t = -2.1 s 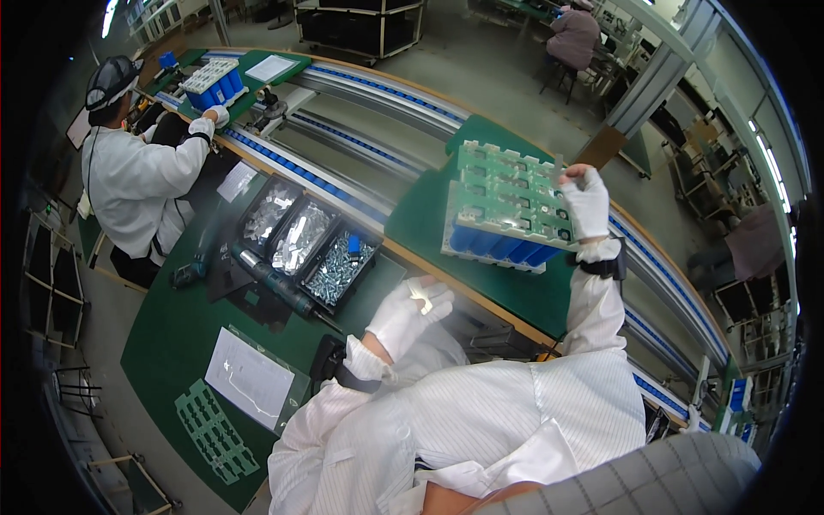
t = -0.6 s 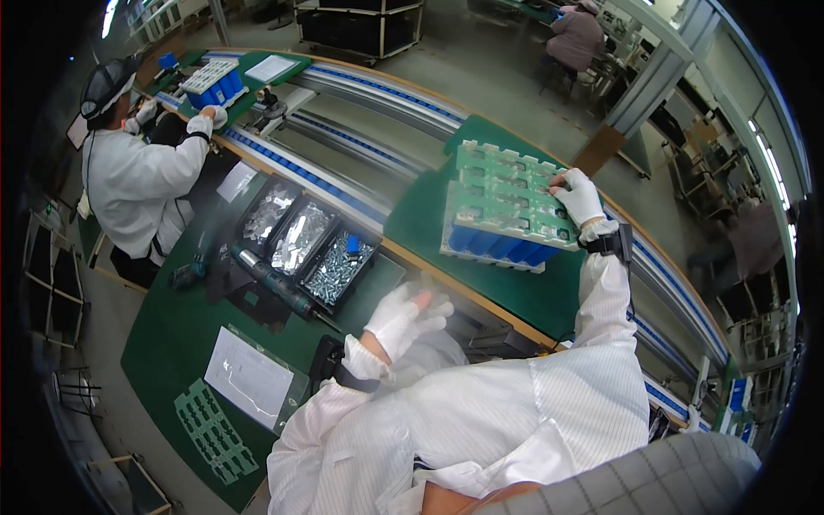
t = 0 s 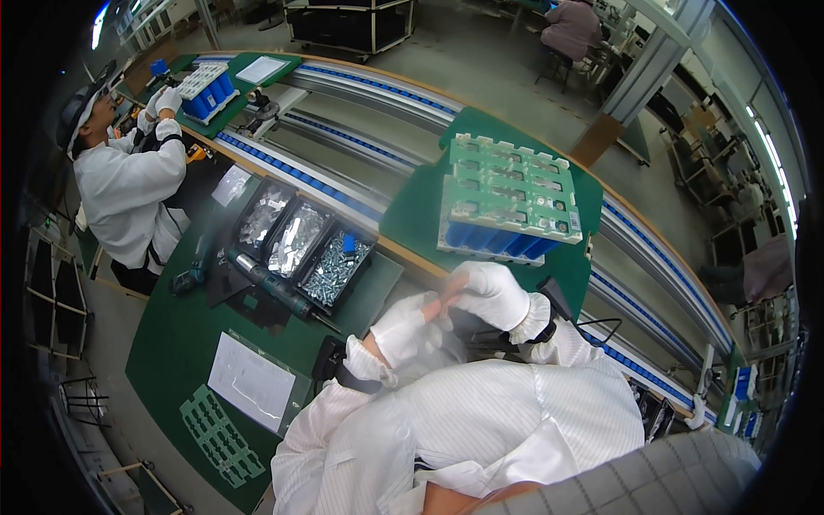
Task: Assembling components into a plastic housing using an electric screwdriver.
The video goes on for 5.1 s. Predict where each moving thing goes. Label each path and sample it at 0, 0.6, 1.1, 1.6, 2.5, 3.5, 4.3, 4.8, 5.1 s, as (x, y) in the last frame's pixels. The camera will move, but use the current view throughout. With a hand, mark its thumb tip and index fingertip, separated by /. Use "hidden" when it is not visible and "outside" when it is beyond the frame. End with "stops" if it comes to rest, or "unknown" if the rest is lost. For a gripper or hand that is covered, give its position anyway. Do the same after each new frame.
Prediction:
small silver metal tab: (440, 301) (547, 200) (550, 204) (550, 204) (550, 204) hidden hidden hidden hidden
small silver metal tab: hidden (433, 298) (435, 284) (483, 261) (545, 221) hidden hidden hidden hidden
left hand: (438, 301)/(449, 308) (434, 298)/(440, 288) (435, 293)/(439, 292) (436, 299)/(451, 312) (425, 299)/(437, 308) (404, 301)/(413, 302) (270, 211)/(262, 196) (338, 311)/(342, 301) (358, 333)/(359, 323)
right hand: (449, 300)/(452, 292) (553, 197)/(557, 195) (455, 298)/(456, 287) (492, 261)/(496, 255) (555, 218)/(557, 215) (511, 175)/(516, 161) (548, 353)/(564, 349) (552, 368)/(565, 357) (548, 360)/(553, 350)

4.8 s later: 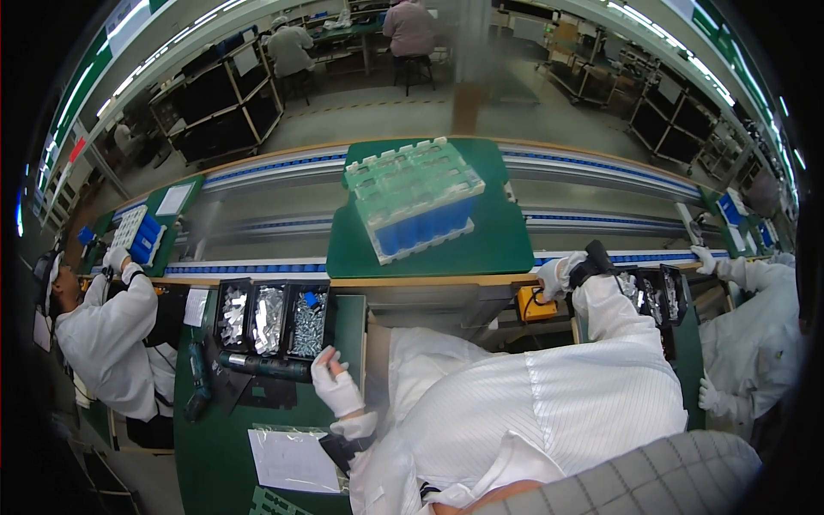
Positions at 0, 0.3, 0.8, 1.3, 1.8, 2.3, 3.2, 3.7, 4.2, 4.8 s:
paper sheet in clear plastic sleeve: hidden hidden hidden hidden (658, 462) (658, 462) (664, 472) (648, 322) (568, 283) (573, 328)
left hand: (332, 360)/(330, 350) (357, 368)/(353, 359) (318, 494)/(308, 496) (351, 486)/(343, 491) outside outside (687, 425)/(676, 466) (645, 326)/(643, 328) (559, 281)/(557, 271) (556, 331)/(553, 337)
right hand: (541, 305)/(548, 291) (531, 301)/(531, 291) (393, 375)/(390, 367) (357, 449)/(323, 451) (354, 442)/(326, 446) (337, 459)/(328, 458) outside/(645, 512) (665, 435)/(693, 419) (654, 418)/(671, 406) (650, 417)/(659, 410)

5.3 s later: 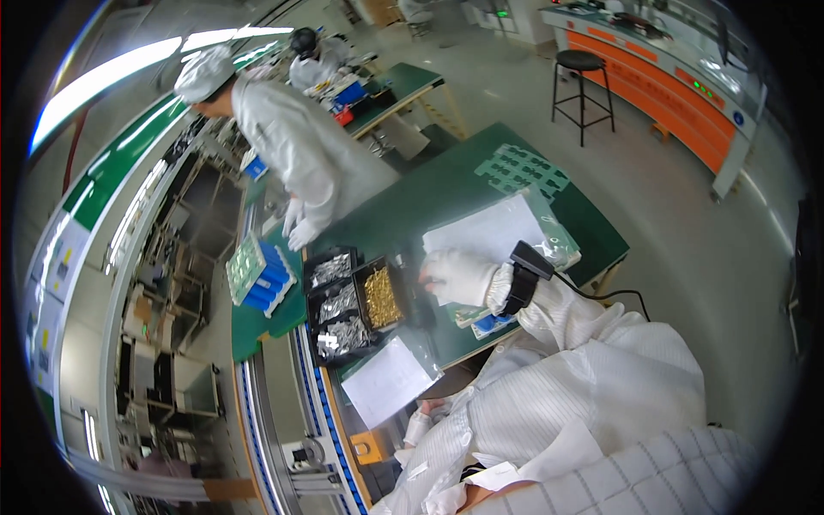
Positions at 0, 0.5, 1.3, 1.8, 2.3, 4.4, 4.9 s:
left hand: (422, 400)/(441, 400) (284, 377)/(298, 364) outside/(232, 508) unknown
right hand: (430, 287)/(429, 280) (655, 122)/(648, 126) (786, 186)/(781, 204) unknown

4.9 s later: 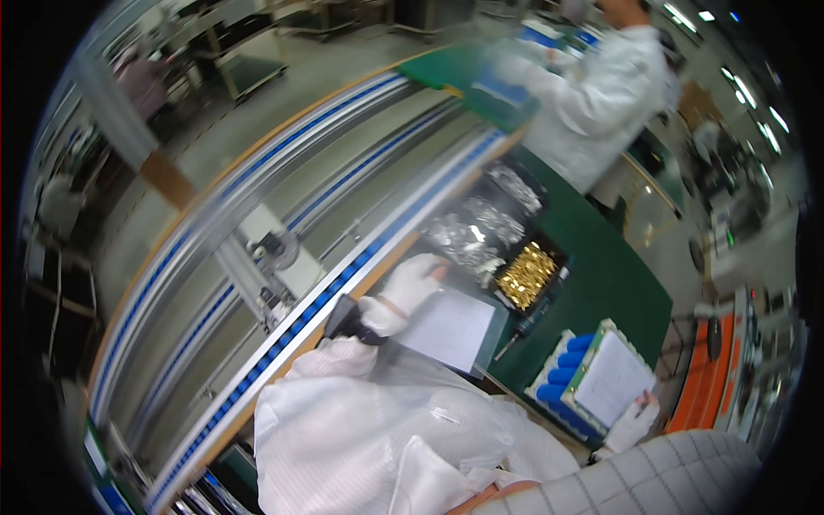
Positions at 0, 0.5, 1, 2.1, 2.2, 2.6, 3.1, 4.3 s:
left hand: (443, 271)/(446, 265) (445, 280)/(442, 278) (443, 283)/(443, 284) (387, 235)/(382, 233) (385, 233)/(379, 233) (391, 228)/(380, 232) (399, 231)/(388, 234) (391, 228)/(385, 227)
right hand: (641, 401)/(647, 396) (618, 389)/(617, 389) (631, 402)/(628, 405) (617, 399)/(618, 401) (616, 400)/(617, 401) (611, 402)/(613, 404) (649, 404)/(644, 407) (571, 296)/(570, 298)

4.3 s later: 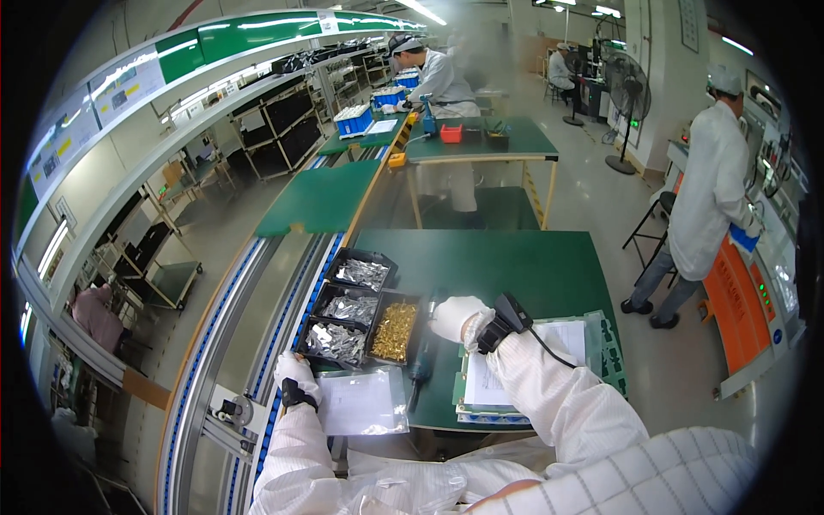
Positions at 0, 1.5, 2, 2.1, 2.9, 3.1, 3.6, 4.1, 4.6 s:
left hand: (297, 357)/(294, 359) (298, 352)/(299, 352) (290, 336)/(294, 338) (313, 340)/(311, 339) (345, 341)/(346, 339) (354, 347)/(351, 350) (367, 353)/(358, 359) (367, 355)/(359, 360) unknown

